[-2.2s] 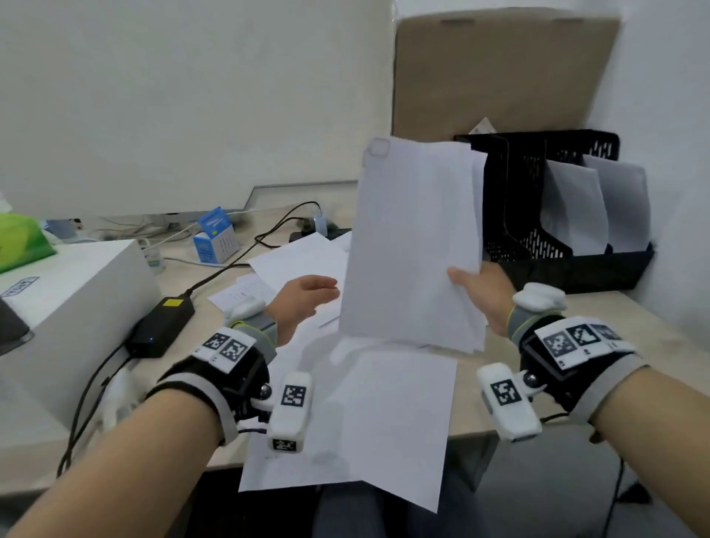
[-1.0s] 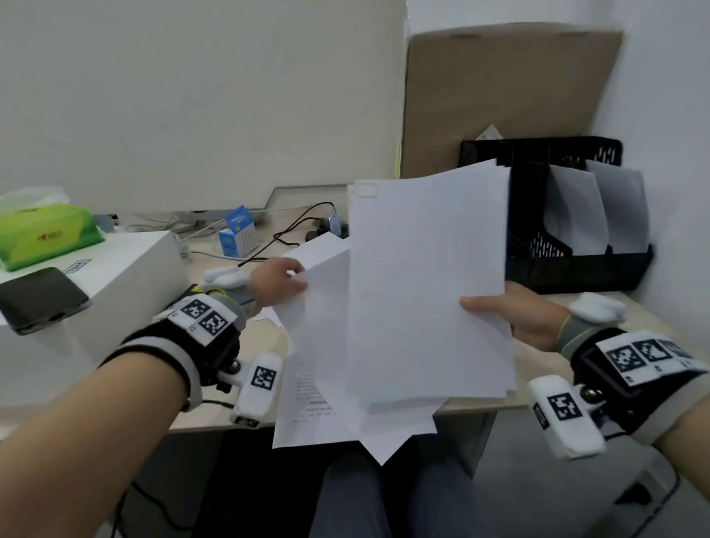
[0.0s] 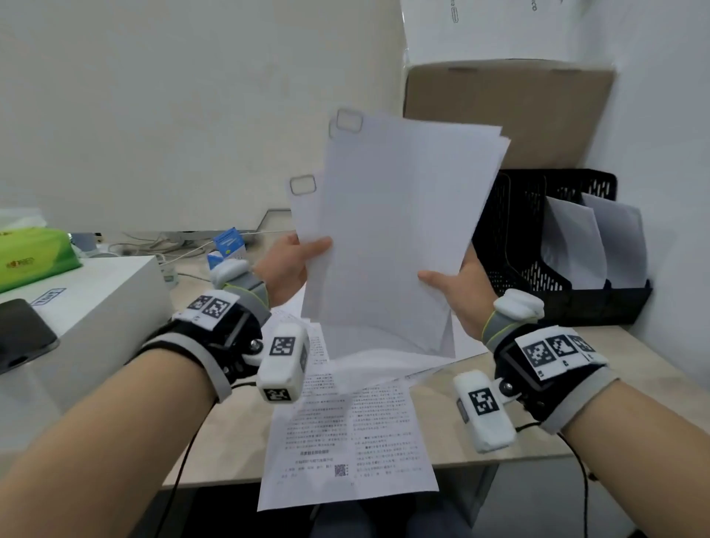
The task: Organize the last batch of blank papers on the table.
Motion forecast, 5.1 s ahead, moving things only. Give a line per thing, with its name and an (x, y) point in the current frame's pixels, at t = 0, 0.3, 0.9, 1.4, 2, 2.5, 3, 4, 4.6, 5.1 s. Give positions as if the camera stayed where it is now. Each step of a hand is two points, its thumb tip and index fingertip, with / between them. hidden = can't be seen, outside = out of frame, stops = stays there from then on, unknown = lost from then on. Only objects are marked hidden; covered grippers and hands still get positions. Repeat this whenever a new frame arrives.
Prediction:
stack of blank white papers: (399, 233) (370, 280) (370, 284) (314, 285) (291, 309) (293, 318) (292, 315) (314, 289) (296, 424) (296, 368)
blank white sheet: (313, 301) (313, 301) (313, 301) (313, 301) (313, 301) (341, 283) (352, 273) (368, 337) (339, 363) (327, 379)
left hand: (329, 245)/(337, 239) (334, 291)/(339, 278) (340, 315)/(342, 301) (293, 309)/(287, 306) (257, 329)/(248, 331) (269, 334)/(250, 340) (266, 333)/(257, 338) (302, 309)/(309, 325) (314, 315)/(317, 339) (316, 336)/(321, 346)
right hand: (418, 275)/(438, 239) (405, 303)/(403, 286) (399, 313)/(395, 301) (418, 327)/(424, 302) (402, 328)/(408, 325) (378, 310)/(406, 301) (413, 264)/(409, 264) (390, 242)/(392, 246) (376, 251)/(377, 255) (369, 281)/(369, 284)

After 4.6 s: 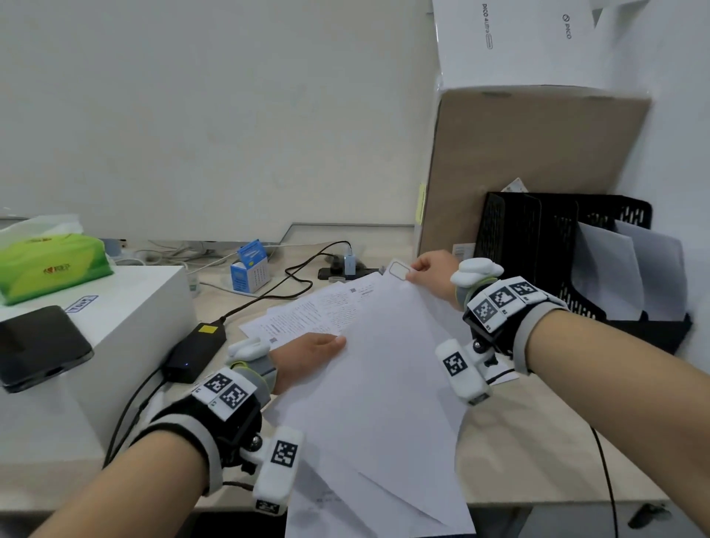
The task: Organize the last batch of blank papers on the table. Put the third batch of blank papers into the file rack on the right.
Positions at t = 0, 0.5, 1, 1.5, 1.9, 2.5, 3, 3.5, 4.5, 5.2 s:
stack of blank white papers: (322, 449) (322, 390) (322, 345) (344, 362) (338, 368) (339, 365) (375, 380) (405, 288) (399, 299) (571, 211)
blank white sheet: (383, 394) (369, 415) hidden hidden hidden hidden hidden hidden hidden hidden
blank white sheet: hidden hidden (438, 361) (443, 351) (449, 318) (423, 397) (385, 385) hidden hidden hidden
left hand: (344, 335)/(345, 360) (343, 357)/(347, 367) (282, 331)/(281, 335) (309, 343)/(310, 345) (299, 350)/(299, 354) (331, 362)/(337, 368) (340, 348)/(340, 338) (374, 295)/(375, 287) (378, 341)/(374, 329) (526, 216)/(493, 201)
right hand: (407, 272)/(408, 276) (397, 302)/(396, 304) (465, 349)/(486, 350) (468, 365)/(485, 351) (511, 286)/(501, 288) (487, 311)/(479, 315) (448, 325)/(469, 308) (449, 289)/(443, 280) (438, 346)/(434, 336) (612, 252)/(598, 245)

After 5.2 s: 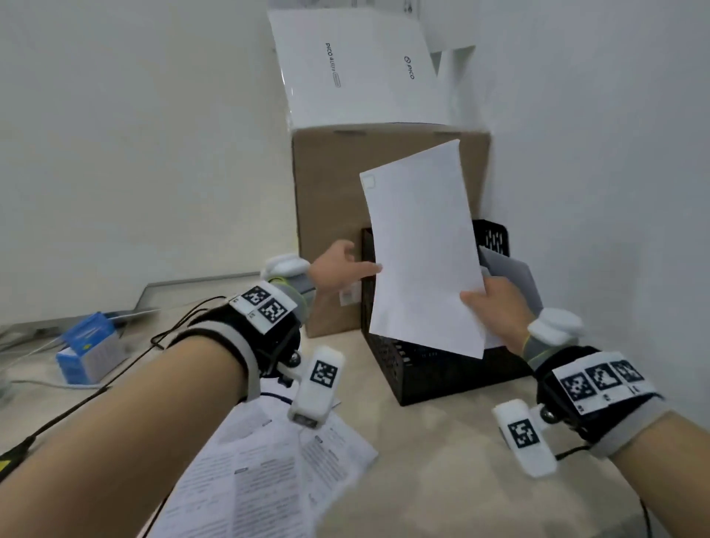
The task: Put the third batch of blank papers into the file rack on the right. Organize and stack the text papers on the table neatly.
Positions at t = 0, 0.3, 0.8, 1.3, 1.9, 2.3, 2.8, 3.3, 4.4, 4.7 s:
stack of blank white papers: (424, 253) (454, 265) (432, 270) (439, 288) (450, 288) (446, 296) (434, 306) stops
printed text papers: (238, 488) (238, 488) (238, 488) (238, 488) (238, 488) (238, 488) (238, 488) (238, 488) (240, 511) (206, 464)
left hand: (377, 267)/(350, 248) (473, 197)/(436, 197) (429, 242)/(438, 231) (460, 263)/(449, 261) (443, 288)/(421, 276) (422, 294)/(403, 282) (279, 340)/(281, 337) (140, 530)/(125, 526) (155, 509)/(149, 502) (114, 460)/(115, 455)
right hand: (462, 295)/(449, 288) (493, 283)/(487, 285) (445, 309)/(442, 293) (447, 317)/(443, 301) (471, 308)/(471, 312) (471, 306)/(480, 313) (444, 319)/(438, 304) outside/(319, 493) outside/(324, 483) (310, 431)/(337, 420)

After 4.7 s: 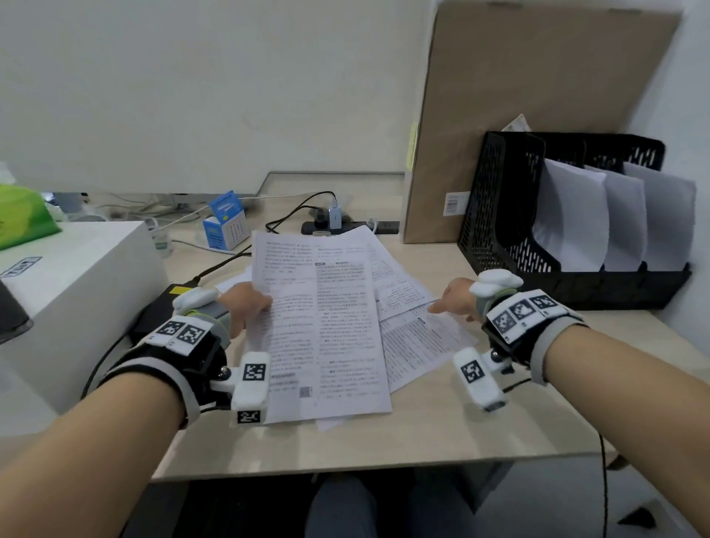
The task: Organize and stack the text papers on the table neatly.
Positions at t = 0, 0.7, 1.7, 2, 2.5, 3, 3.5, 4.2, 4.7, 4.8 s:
printed text papers: (319, 327) (334, 325) (323, 335) (324, 270) (368, 351) (317, 345) (319, 339) (323, 339) (369, 353) (366, 336)
printed text sheet: (390, 275) (404, 284) (450, 261) (383, 341) (376, 346) hidden hidden hidden hidden hidden
printed text sheet: (419, 344) (419, 344) (419, 344) (419, 341) (417, 336) (416, 332) (424, 314) (418, 274) (387, 338) (374, 326)
left hand: (269, 300)/(265, 299) (290, 300)/(297, 299) (278, 306)/(277, 302) (315, 276)/(320, 282) (358, 290)/(360, 302) (277, 313)/(270, 308) (277, 313)/(271, 313) (288, 293)/(293, 295) (340, 303)/(341, 304) (328, 298)/(327, 300)
right hand: (426, 310)/(446, 309) (411, 297)/(420, 294) (523, 184)/(517, 182) (423, 244)/(416, 241) (378, 259)/(377, 248) (433, 328)/(458, 305) (447, 306)/(466, 303) (482, 227)/(483, 213) (414, 263)/(419, 241) (424, 258)/(445, 223)

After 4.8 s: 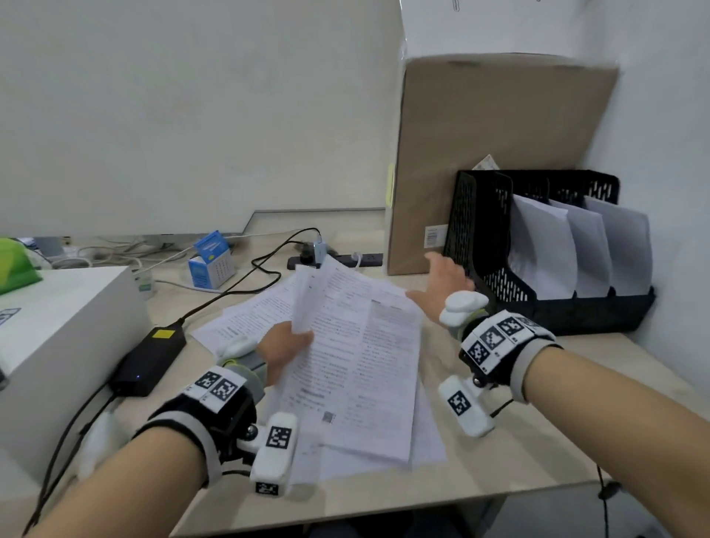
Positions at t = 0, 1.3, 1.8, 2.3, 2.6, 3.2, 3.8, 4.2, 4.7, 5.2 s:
printed text papers: (353, 372) (426, 369) (431, 339) (457, 328) (439, 342) (371, 373) (375, 321) (380, 241) (379, 257) (371, 282)
printed text sheet: (255, 314) hidden (269, 298) (319, 341) (329, 347) (318, 362) hidden hidden hidden hidden
right hand: (406, 292)/(424, 257) (456, 365)/(464, 354) (461, 333)/(462, 326) (488, 321)/(482, 311) (471, 332)/(465, 323) (416, 362)/(418, 352) (411, 353)/(411, 351) (417, 253)/(407, 240) (409, 270)/(405, 259) (400, 280)/(397, 271)

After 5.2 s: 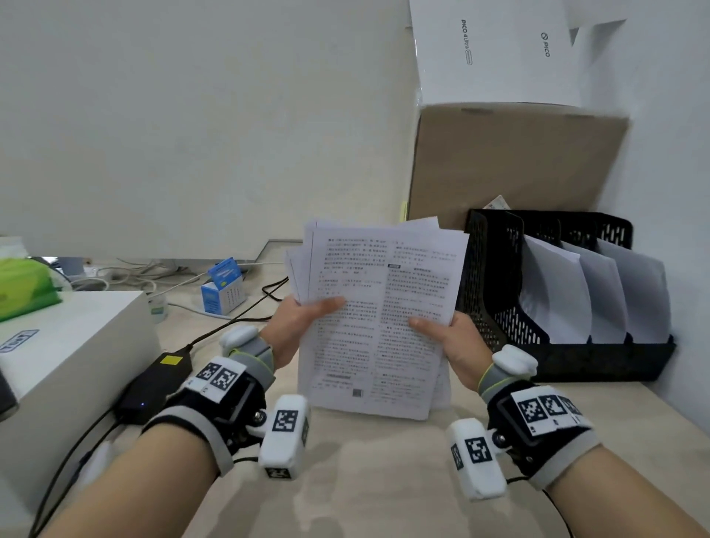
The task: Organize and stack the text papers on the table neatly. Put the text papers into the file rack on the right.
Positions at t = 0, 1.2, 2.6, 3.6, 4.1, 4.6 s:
printed text papers: (379, 319) (378, 304) (368, 317) (403, 281) (539, 249) (541, 267)
left hand: (343, 303)/(345, 290) (332, 296)/(334, 289) (333, 304)/(334, 297) (367, 293)/(365, 286) (497, 233)/(475, 211) (582, 210)/(533, 194)
right hand: (409, 319)/(406, 309) (404, 320)/(401, 306) (396, 348)/(395, 334) (436, 311)/(426, 303) (586, 273)/(588, 292) (570, 279)/(557, 279)

